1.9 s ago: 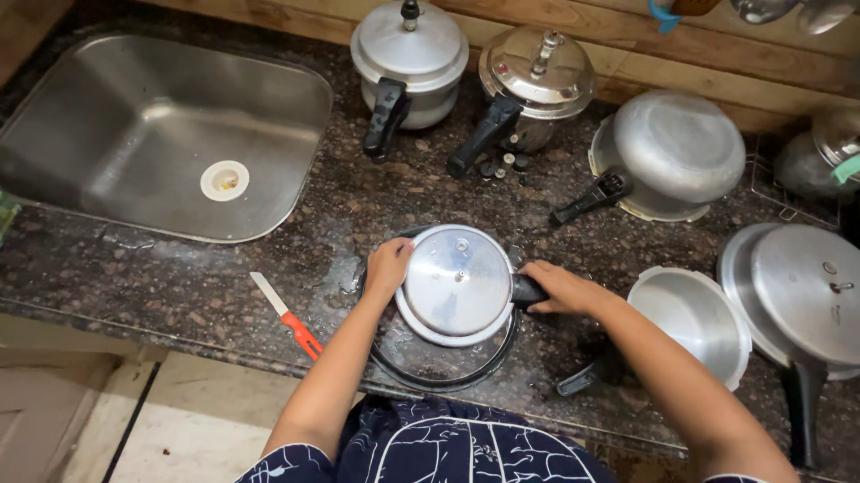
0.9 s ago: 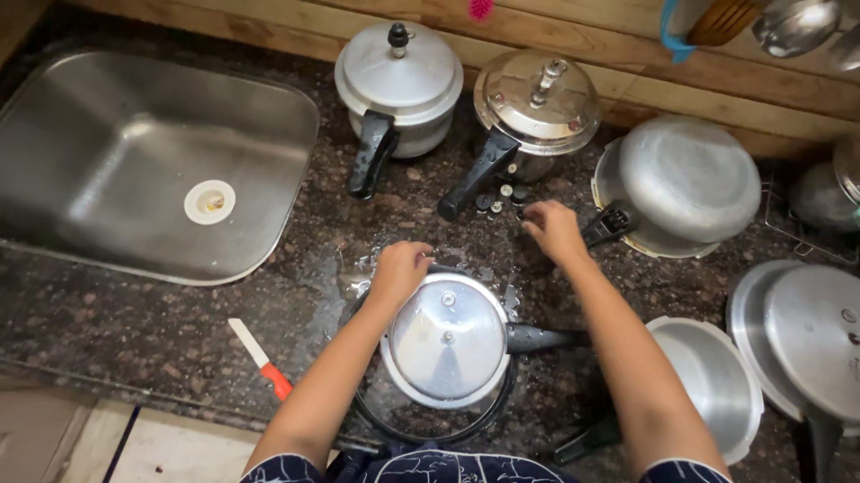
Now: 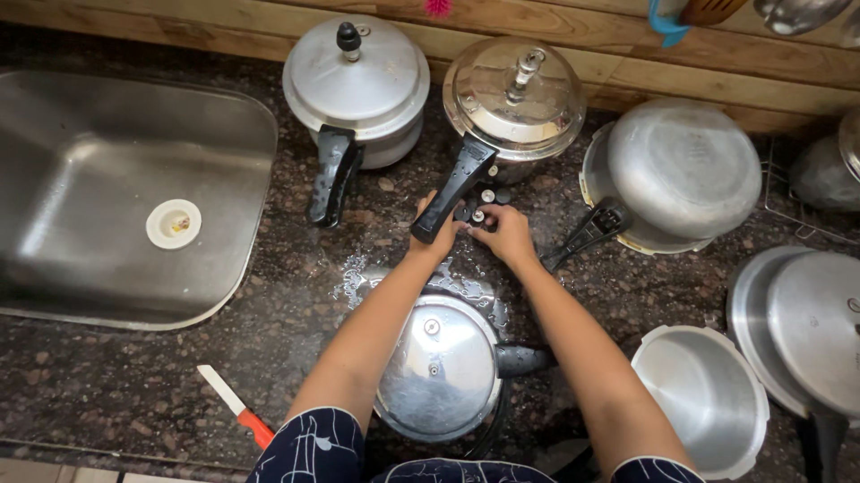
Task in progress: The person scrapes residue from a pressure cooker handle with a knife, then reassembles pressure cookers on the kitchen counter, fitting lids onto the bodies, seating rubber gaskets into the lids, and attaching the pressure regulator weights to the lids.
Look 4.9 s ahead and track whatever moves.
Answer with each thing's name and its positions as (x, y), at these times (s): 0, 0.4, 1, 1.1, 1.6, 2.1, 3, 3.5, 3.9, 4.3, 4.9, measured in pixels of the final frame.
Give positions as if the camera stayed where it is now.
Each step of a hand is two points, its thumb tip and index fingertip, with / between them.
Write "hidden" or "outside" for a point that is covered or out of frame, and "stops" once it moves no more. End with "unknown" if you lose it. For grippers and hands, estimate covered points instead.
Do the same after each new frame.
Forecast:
black-capped steel regulator weight: (461, 212) (467, 219) (526, 268) (531, 280) (545, 338) (542, 354) (531, 360) (531, 378) (534, 385) (540, 401) (530, 398)
small steel and black regulator weight: (478, 217) (495, 219) (561, 295) (568, 307) (583, 355) (578, 370) (572, 381) (572, 386) hidden hidden hidden
left hand: (464, 227)/(459, 200) (476, 231)/(466, 207) (530, 280)/(527, 246) (533, 294)/(532, 257) (543, 357)/(548, 313) (538, 372)/(545, 330) (529, 373)/(535, 330) (530, 399)/(535, 357) (531, 413)/(543, 371) (533, 431)/(545, 389) (522, 418)/(531, 390)
right hand: (474, 232)/(482, 211) (490, 226)/(498, 214) (528, 281)/(537, 262) (533, 290)/(543, 270) (541, 331)/(551, 310) (537, 348)/(544, 332) (532, 355)/(537, 337) (532, 361)/(537, 346) (531, 366)/(534, 350) (537, 372)/(536, 358) (534, 373)/(537, 358)

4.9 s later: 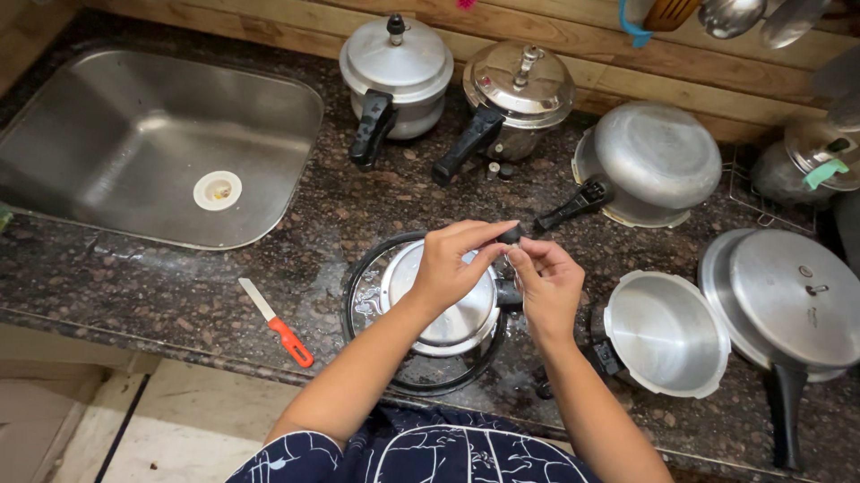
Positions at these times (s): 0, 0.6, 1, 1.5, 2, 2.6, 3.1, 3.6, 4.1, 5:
left hand: (503, 248)/(510, 222) (507, 272)/(507, 225) (506, 263)/(510, 223) (505, 257)/(511, 222) (510, 254)/(515, 225) (515, 264)/(519, 224) (512, 267)/(519, 232) (498, 259)/(493, 244) (491, 254)/(495, 237) (489, 252)/(496, 240)
right hand: (515, 253)/(518, 246) (524, 253)/(525, 240) (519, 262)/(523, 227) (522, 251)/(524, 230) (523, 253)/(525, 236) (519, 257)/(532, 245) (558, 276)/(543, 249) (546, 253)/(546, 237) (534, 249)/(537, 226) (528, 251)/(523, 232)

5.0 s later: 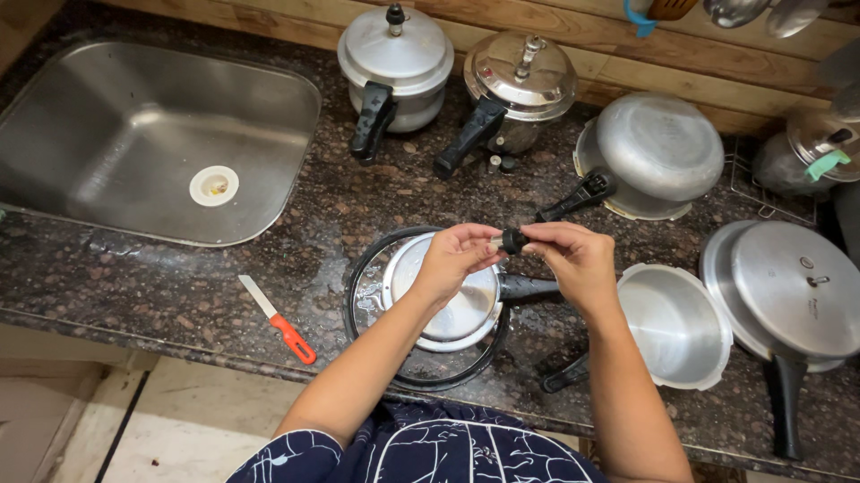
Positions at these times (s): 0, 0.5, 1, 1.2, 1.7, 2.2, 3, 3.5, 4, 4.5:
right hand: (531, 245)/(526, 225) (535, 246)/(531, 227) (532, 234)/(538, 248) (531, 230)/(538, 253) (532, 229)/(535, 230) (528, 244)/(542, 247) (519, 262)/(527, 242) (522, 250)/(526, 245) (536, 248)/(538, 225) (529, 254)/(533, 241)

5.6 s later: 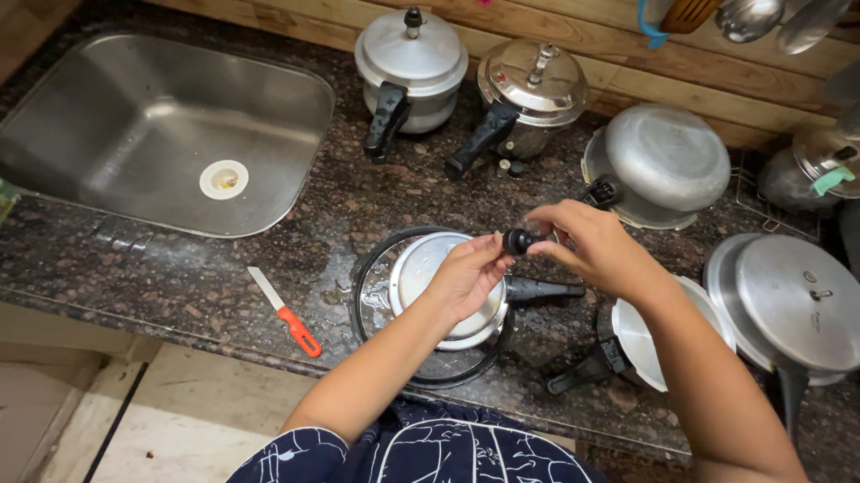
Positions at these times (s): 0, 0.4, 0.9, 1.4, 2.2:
black-capped steel regulator weight: (517, 241) (522, 236) (517, 232) (518, 228) (517, 222)
left hand: (498, 236)/(510, 242) (501, 230)/(513, 239) (499, 225)/(514, 236) (499, 221)/(514, 234) (498, 217)/(512, 229)
right hand: (533, 256)/(532, 218) (547, 245)/(527, 221) (536, 234)/(521, 214) (525, 227)/(540, 217) (529, 231)/(531, 207)

